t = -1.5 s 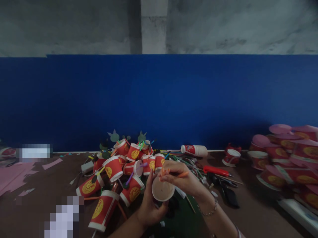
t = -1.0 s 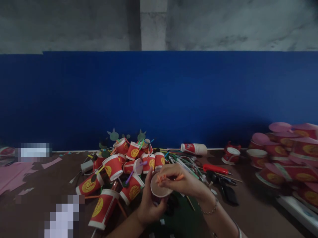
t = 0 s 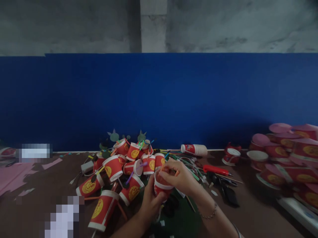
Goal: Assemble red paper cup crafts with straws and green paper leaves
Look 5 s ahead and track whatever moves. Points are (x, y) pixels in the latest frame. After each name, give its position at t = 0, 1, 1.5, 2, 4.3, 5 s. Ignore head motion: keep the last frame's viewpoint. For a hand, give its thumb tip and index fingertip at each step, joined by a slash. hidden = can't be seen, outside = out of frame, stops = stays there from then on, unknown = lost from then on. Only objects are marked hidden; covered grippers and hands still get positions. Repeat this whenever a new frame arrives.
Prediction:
orange bendy straw piece: (169, 171) (171, 182) hidden hidden (167, 183) (171, 193)
left hand: (165, 192)/(162, 170) (170, 196)/(165, 177) (170, 202)/(169, 177) (169, 203)/(172, 184) (169, 190)/(157, 169) (170, 195)/(163, 173)
right hand: (161, 172)/(161, 176) (167, 186)/(169, 196) (168, 188)/(174, 198) (166, 188)/(170, 199) (177, 189)/(186, 196) (163, 174)/(166, 181)

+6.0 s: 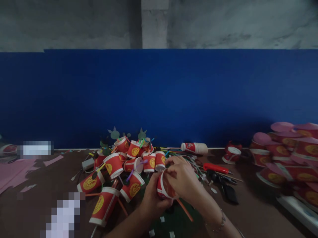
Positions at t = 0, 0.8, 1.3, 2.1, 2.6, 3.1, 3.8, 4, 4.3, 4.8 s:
red paper cup with white rim: (164, 186) (162, 183) (162, 184) (170, 187) (165, 183) (161, 181) (158, 175) (156, 174) (155, 172) (157, 179)
orange bendy straw piece: (176, 198) (177, 197) (176, 198) (175, 199) (163, 176) (159, 169) (155, 165) (154, 164) (155, 164) (162, 169)
left hand: (172, 199)/(166, 174) (170, 195)/(163, 172) (172, 194)/(164, 173) (177, 204)/(168, 177) (160, 190)/(164, 173) (162, 186)/(162, 179) (166, 180)/(158, 169) (165, 178)/(158, 170) (165, 178)/(157, 166) (169, 186)/(159, 170)
right hand: (169, 173)/(165, 179) (167, 172)/(163, 176) (167, 172)/(165, 176) (172, 164)/(169, 167) (173, 174)/(172, 176) (173, 177)/(175, 180) (173, 177)/(172, 180) (172, 179)/(172, 182) (171, 181)/(172, 183) (180, 193)/(184, 197)

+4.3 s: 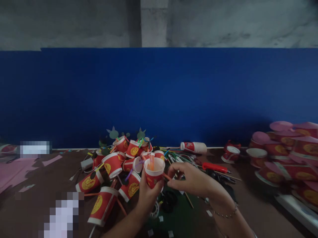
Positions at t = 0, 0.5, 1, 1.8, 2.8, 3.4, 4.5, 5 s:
red paper cup with white rim: (154, 172) (156, 178) (163, 179) (165, 179) (165, 181) (159, 174) (158, 172) (159, 171)
orange bendy straw piece: (154, 163) (161, 169) (169, 169) (169, 172) (166, 173) (158, 160) (157, 159) (155, 165)
left hand: (164, 177)/(156, 166) (168, 186)/(158, 170) (171, 190)/(161, 168) (171, 191)/(162, 168) (175, 194)/(164, 172) (160, 177)/(160, 167) (143, 159)/(148, 154) unknown
right hand: (170, 181)/(171, 183) (178, 193)/(183, 196) (171, 175)/(168, 173) (170, 175)/(166, 177) (167, 163)/(167, 163) (176, 152)/(172, 147) (159, 187)/(158, 177) (159, 188)/(154, 172)

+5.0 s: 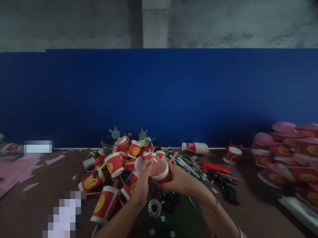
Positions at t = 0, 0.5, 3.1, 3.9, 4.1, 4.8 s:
red paper cup with white rim: (160, 171) (161, 174) (170, 186) (172, 200) (170, 198) (164, 190)
orange bendy straw piece: (157, 165) (156, 167) (166, 173) (167, 177) (166, 177) (163, 172)
right hand: (161, 187)/(156, 172) (168, 161)/(164, 164) (170, 165)/(172, 168) (171, 179)/(168, 181) (170, 180)/(167, 183) (166, 175)/(163, 179)

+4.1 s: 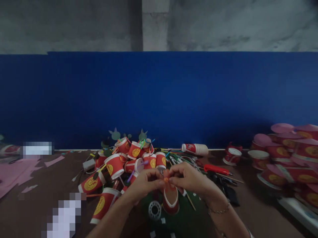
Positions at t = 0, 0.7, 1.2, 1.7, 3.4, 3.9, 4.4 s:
red paper cup with white rim: (171, 199) (165, 192) (165, 193) (158, 181) (157, 179) (161, 182) (161, 182)
orange bendy straw piece: (166, 178) (164, 174) (162, 173) (158, 166) (156, 165) (159, 166) (159, 166)
left hand: (168, 183)/(162, 183) (162, 174)/(159, 178) (161, 172)/(160, 173) (156, 166)/(158, 164) (148, 164)/(141, 153) (152, 168)/(150, 156) (155, 185)/(164, 171)
right hand: (170, 181)/(168, 184) (167, 176)/(163, 180) (166, 173)/(165, 177) (163, 164)/(164, 170) (159, 178)/(157, 166) unknown

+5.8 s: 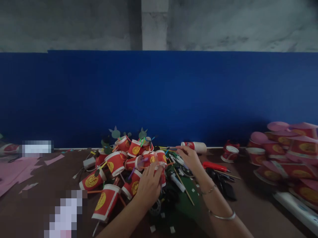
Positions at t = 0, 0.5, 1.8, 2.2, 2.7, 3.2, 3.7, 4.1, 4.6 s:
left hand: (157, 179)/(163, 167) (166, 196)/(171, 194) (169, 209)/(175, 209) (168, 209)/(175, 208) (168, 209)/(176, 209) (169, 210)/(176, 210) (170, 211)/(176, 210) (170, 207)/(167, 215) unknown
right hand: (177, 150)/(174, 149) (185, 164)/(183, 161) (185, 167)/(185, 165) (187, 165)/(185, 164) (187, 166)/(185, 164) (189, 166)/(186, 160) (187, 166)/(182, 161) (183, 166)/(179, 166) (176, 186)/(172, 188)

